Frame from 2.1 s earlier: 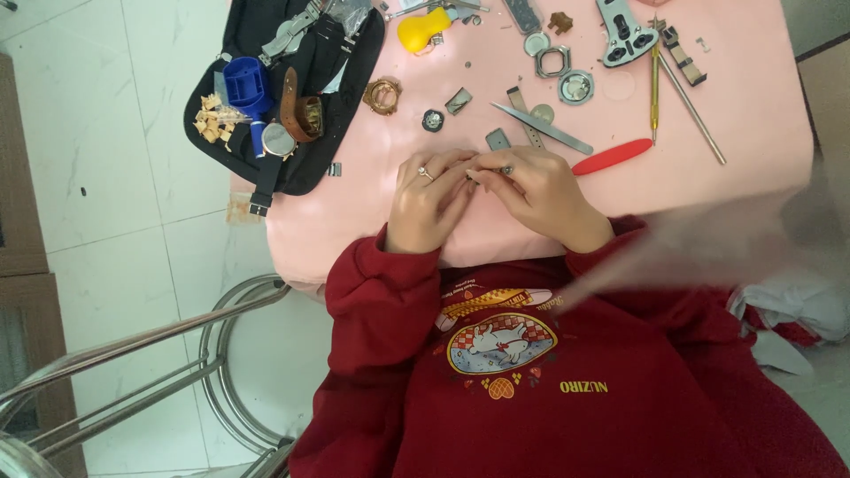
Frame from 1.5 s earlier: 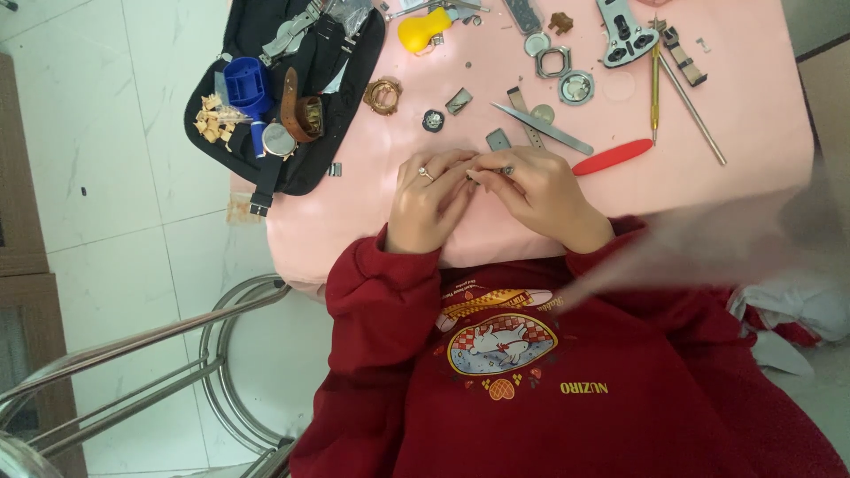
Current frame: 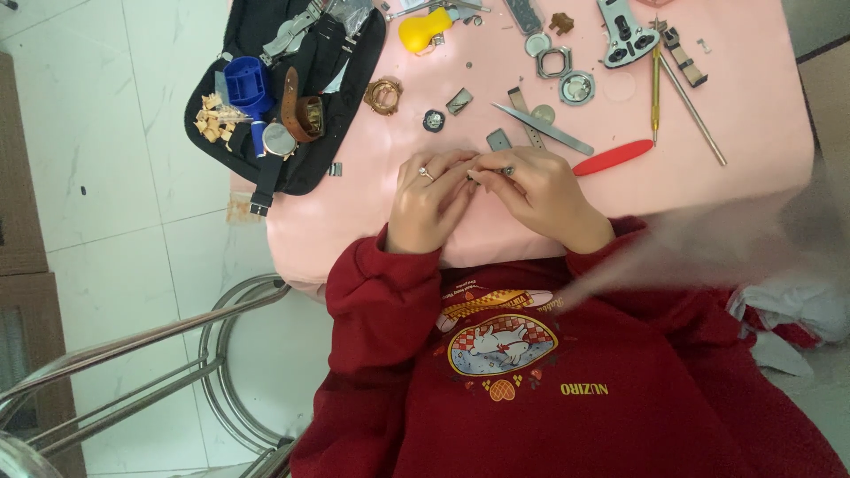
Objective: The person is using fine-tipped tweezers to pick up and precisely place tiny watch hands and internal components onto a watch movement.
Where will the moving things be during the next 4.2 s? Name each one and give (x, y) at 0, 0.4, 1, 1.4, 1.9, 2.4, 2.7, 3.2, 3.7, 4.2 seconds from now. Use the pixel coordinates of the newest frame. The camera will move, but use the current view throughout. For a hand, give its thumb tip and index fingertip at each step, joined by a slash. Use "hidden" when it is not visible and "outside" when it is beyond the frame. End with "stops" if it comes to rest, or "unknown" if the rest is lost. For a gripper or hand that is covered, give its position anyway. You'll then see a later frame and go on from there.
small metal precision screwdriver: (501, 170) (501, 170) (501, 171) (501, 171) (501, 171) (501, 170) (502, 171) (502, 171) (502, 171) (543, 149)
right hand: (479, 172)/(474, 164) (480, 171)/(475, 164) (479, 172)/(474, 162) (479, 172)/(472, 161) (479, 172)/(474, 163) (480, 172)/(475, 164) (480, 172)/(473, 161) (479, 173)/(473, 164) (480, 170)/(475, 163) (527, 138)/(511, 151)

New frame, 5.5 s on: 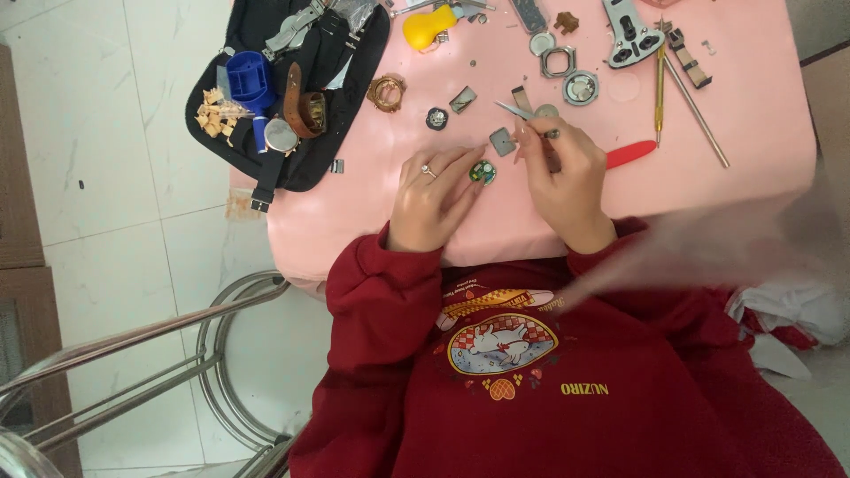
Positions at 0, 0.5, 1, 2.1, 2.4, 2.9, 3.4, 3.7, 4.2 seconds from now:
small metal precision screwdriver: (539, 135) (521, 143) (511, 153) (532, 145) (533, 144) (530, 146) stops
round green watch movement: (483, 171) (475, 170) (469, 166) (471, 156) stops
grey rectangular watch plate: (502, 142) (495, 146) (489, 128) stops
silver watch band link: (337, 166) (337, 166) (337, 166) (337, 166) (337, 166) (336, 167) (340, 180) stops
left hand: (479, 183)/(485, 151) (468, 178)/(481, 148) (471, 178)/(479, 144) (326, 176)/(309, 155) (314, 173)/(304, 161) (346, 175)/(326, 166) (353, 172)/(335, 179) stops
right hand: (527, 126)/(522, 132) (505, 140)/(505, 140) (494, 146)/(489, 140) (514, 136)/(505, 132) (522, 133)/(508, 135) (520, 136)/(505, 137) (516, 138)/(504, 140) stops

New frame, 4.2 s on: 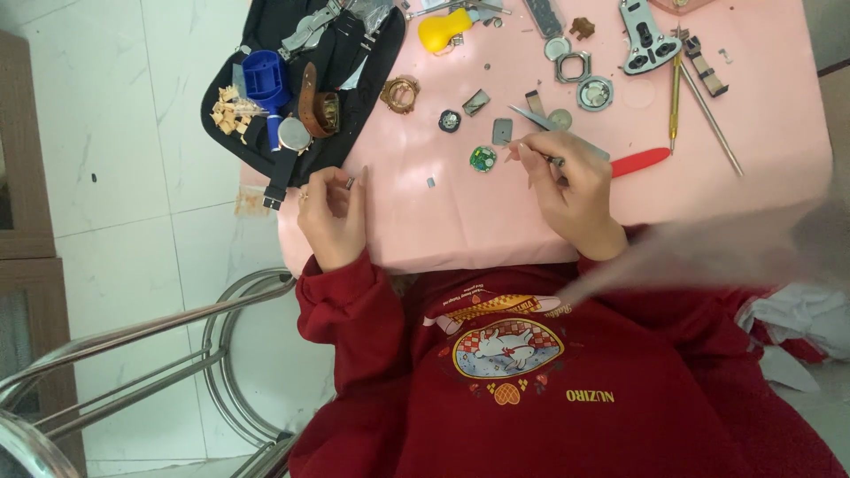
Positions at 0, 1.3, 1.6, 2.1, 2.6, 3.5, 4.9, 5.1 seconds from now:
small metal precision screwdriver: (543, 155) (564, 144) (534, 175) (513, 195) (514, 189) (521, 183) (513, 176) (516, 177)
silver watch band link: (349, 183) (493, 205) (494, 205) (488, 204) (491, 202) (481, 211) (499, 207) (502, 209)
left hand: (361, 176)/(350, 177) (487, 207)/(490, 195) (485, 203)/(489, 195) (486, 201)/(486, 194) (489, 203)/(492, 195) (496, 210)/(488, 204) (506, 213)/(496, 173) (511, 215)/(502, 170)
right hand: (525, 144)/(516, 147) (562, 131)/(543, 139) (512, 167)/(529, 193) (491, 193)/(495, 197) (496, 187)/(499, 194) (501, 182)/(503, 183) (506, 177)/(506, 176) (510, 175)/(508, 174)

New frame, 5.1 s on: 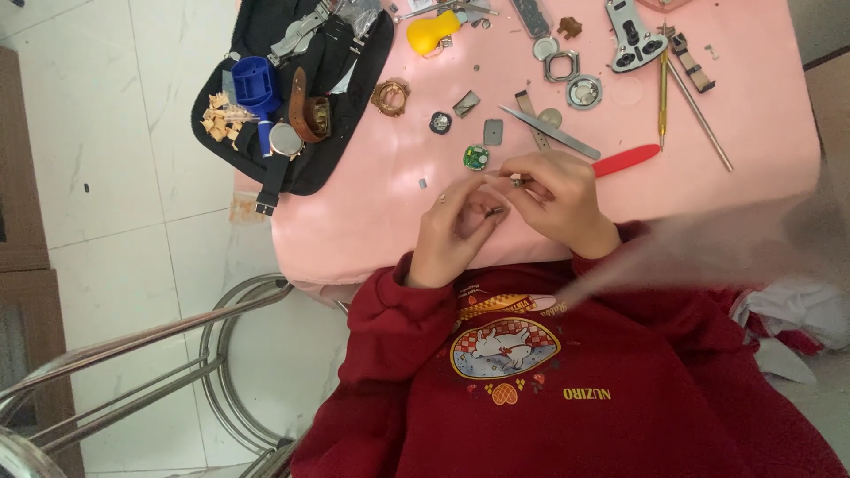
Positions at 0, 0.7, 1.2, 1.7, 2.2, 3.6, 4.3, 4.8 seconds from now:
small metal precision screwdriver: (507, 178) (521, 174) (520, 190) (514, 193) stops
silver watch band link: (494, 210) (486, 205) (481, 193) (490, 191) (488, 183) (484, 185) stops
left hand: (503, 216)/(493, 171) (492, 209)/(491, 186) (468, 189)/(458, 176) (482, 190)/(466, 179) (472, 188)/(467, 183) (469, 190)/(479, 180) (481, 192)/(484, 184) (491, 195)/(489, 185)
right hand: (501, 176)/(499, 175) (507, 163)/(501, 169) (481, 196)/(491, 183) (483, 195)/(484, 175) (484, 190)/(480, 168) (484, 190)/(483, 171) stops

